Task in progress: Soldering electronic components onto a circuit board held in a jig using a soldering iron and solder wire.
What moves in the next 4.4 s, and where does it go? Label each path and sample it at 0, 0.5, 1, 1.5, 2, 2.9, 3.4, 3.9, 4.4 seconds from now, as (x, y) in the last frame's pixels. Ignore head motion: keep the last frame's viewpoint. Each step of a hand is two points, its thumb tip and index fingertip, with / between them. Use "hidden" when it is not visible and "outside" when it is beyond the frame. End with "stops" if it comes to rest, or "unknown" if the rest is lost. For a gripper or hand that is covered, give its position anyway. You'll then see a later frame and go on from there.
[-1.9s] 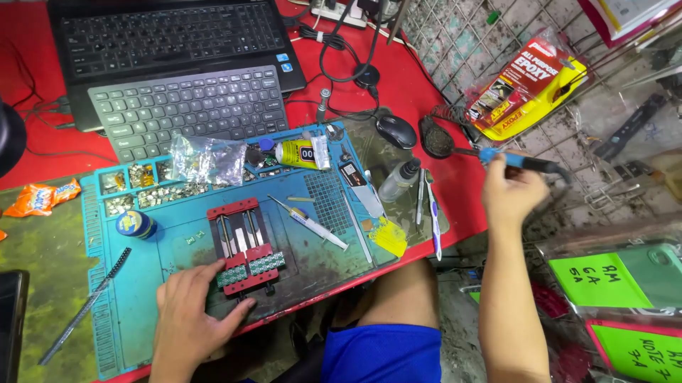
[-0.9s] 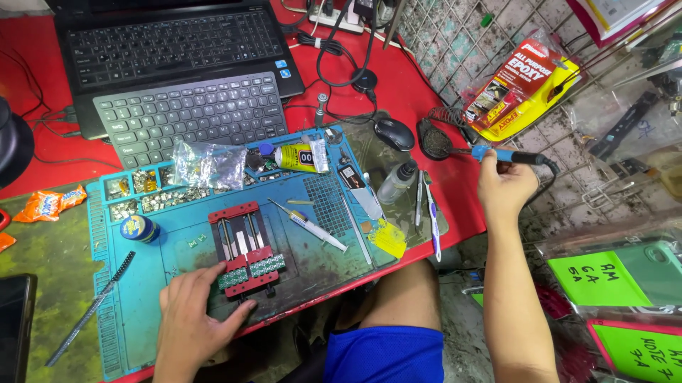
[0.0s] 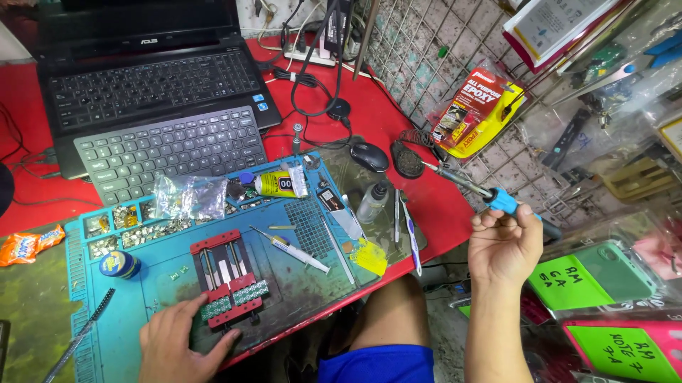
blue-handled soldering iron: (501, 201) (448, 272) (329, 332) (292, 377) outside outside outside stops
silver craft knife: (396, 217) (396, 217) (396, 217) (396, 217) (439, 213) (359, 316) stops
left hand: (237, 336)/(205, 296) (219, 337)/(196, 314) (339, 357)/(351, 330) outside/(297, 378) outside outside outside outside outside
right hand: (522, 208)/(510, 213) (471, 304)/(476, 281) (347, 374)/(349, 358) (408, 265)/(407, 275) (429, 235)/(425, 235) (341, 322)/(341, 314) stops

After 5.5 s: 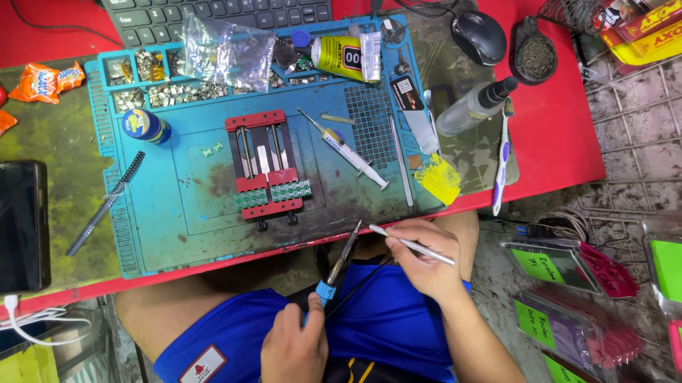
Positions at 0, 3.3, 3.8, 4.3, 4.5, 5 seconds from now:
blue-handled soldering iron: (325, 292) hidden hidden (408, 236) (356, 276) (344, 289)
silver craft knife: (412, 245) hidden hidden (526, 150) stops
red spool of solder wire: hidden outside outside (41, 144) (214, 230) (294, 296)
left hand: (312, 314)/(312, 296) outside outside outside (159, 241)/(154, 230) (287, 323)/(254, 288)

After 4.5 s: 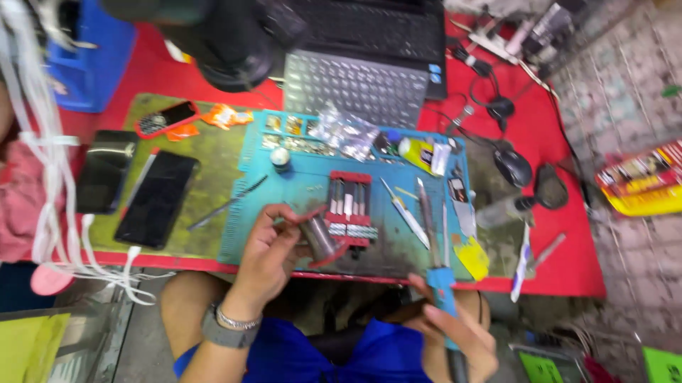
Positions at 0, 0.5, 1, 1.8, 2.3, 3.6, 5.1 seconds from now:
blue-handled soldering iron: (440, 280) (424, 292) (343, 268) (355, 259) (354, 255) (411, 272) (406, 272)
red spool of solder wire: (320, 237) (372, 297) (269, 248) (260, 233) stops
left hand: (296, 229)/(292, 222) (372, 311)/(358, 277) (285, 248)/(257, 236) (271, 239)/(249, 215) (318, 266)/(320, 265) (308, 246)/(309, 241) (307, 246)/(309, 241)
right hand: (421, 320)/(421, 310) (410, 334)/(428, 324) (325, 291)/(332, 292) (339, 275)/(342, 279) (338, 275)/(348, 279) (429, 284)/(424, 269) (424, 285)/(420, 270)

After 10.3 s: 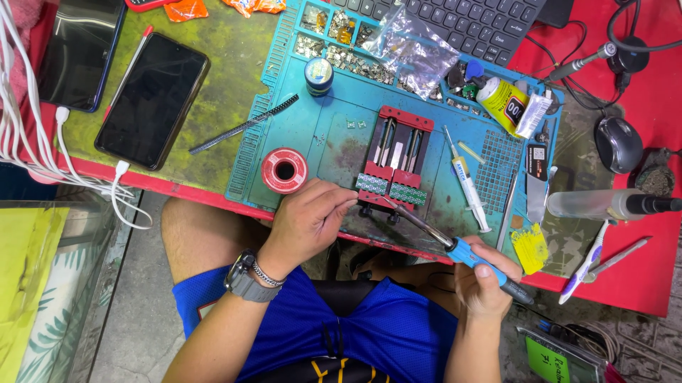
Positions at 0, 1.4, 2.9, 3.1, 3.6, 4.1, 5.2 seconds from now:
blue-handled soldering iron: (459, 250) (476, 250) (530, 272) (525, 262) (493, 271) (504, 272) (584, 285)
right hand: (479, 270)/(476, 250) (508, 258)/(491, 247) (570, 278)/(533, 285) (561, 272)/(527, 275) (489, 284)/(513, 282) (499, 291)/(526, 291) (623, 288)/(620, 301)

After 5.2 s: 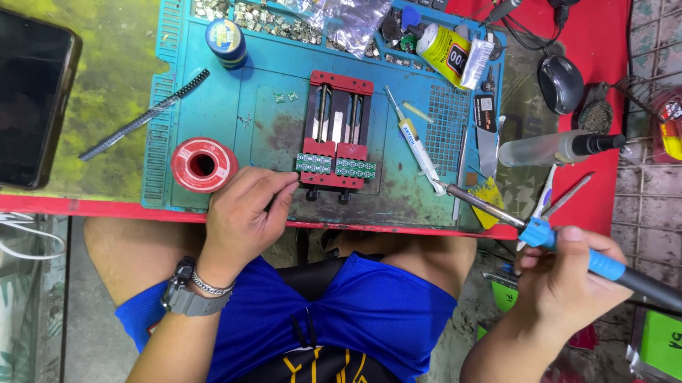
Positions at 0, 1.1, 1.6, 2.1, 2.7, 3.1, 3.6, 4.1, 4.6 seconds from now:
blue-handled soldering iron: (537, 233) (530, 203) (506, 200) (500, 199) (498, 198) (501, 198) (555, 217) (582, 227) (568, 221)
right hand: (572, 230)/(570, 243) (562, 177)/(567, 191) (531, 179)/(537, 195) (525, 177)/(532, 192) (524, 177)/(531, 192) (525, 178)/(534, 191) (586, 213)/(582, 221) (621, 229)/(582, 230) (593, 225)/(569, 223)

